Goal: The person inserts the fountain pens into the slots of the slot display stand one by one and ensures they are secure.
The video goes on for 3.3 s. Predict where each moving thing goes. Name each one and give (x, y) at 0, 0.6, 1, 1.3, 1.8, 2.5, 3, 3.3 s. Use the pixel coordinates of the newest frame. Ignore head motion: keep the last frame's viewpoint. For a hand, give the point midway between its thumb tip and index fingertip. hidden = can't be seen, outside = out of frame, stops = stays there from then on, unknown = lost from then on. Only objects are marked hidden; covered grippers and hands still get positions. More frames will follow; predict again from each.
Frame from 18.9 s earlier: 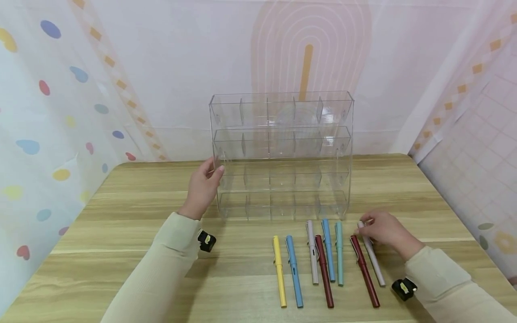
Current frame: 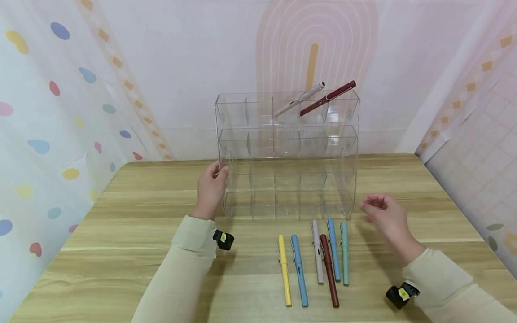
mint green fountain pen: (345, 253) (345, 253) (345, 253) (345, 252) (347, 253) (352, 256) (353, 247) (355, 227)
right hand: (349, 201) (338, 223) (332, 224) (330, 225) (329, 226) (328, 228) (334, 214) (342, 194)

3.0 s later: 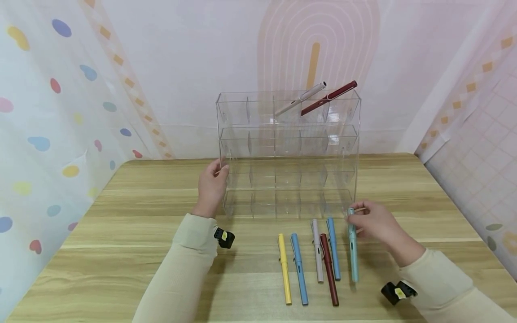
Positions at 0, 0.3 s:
mint green fountain pen: (353, 246) (355, 226)
right hand: (334, 214) (342, 194)

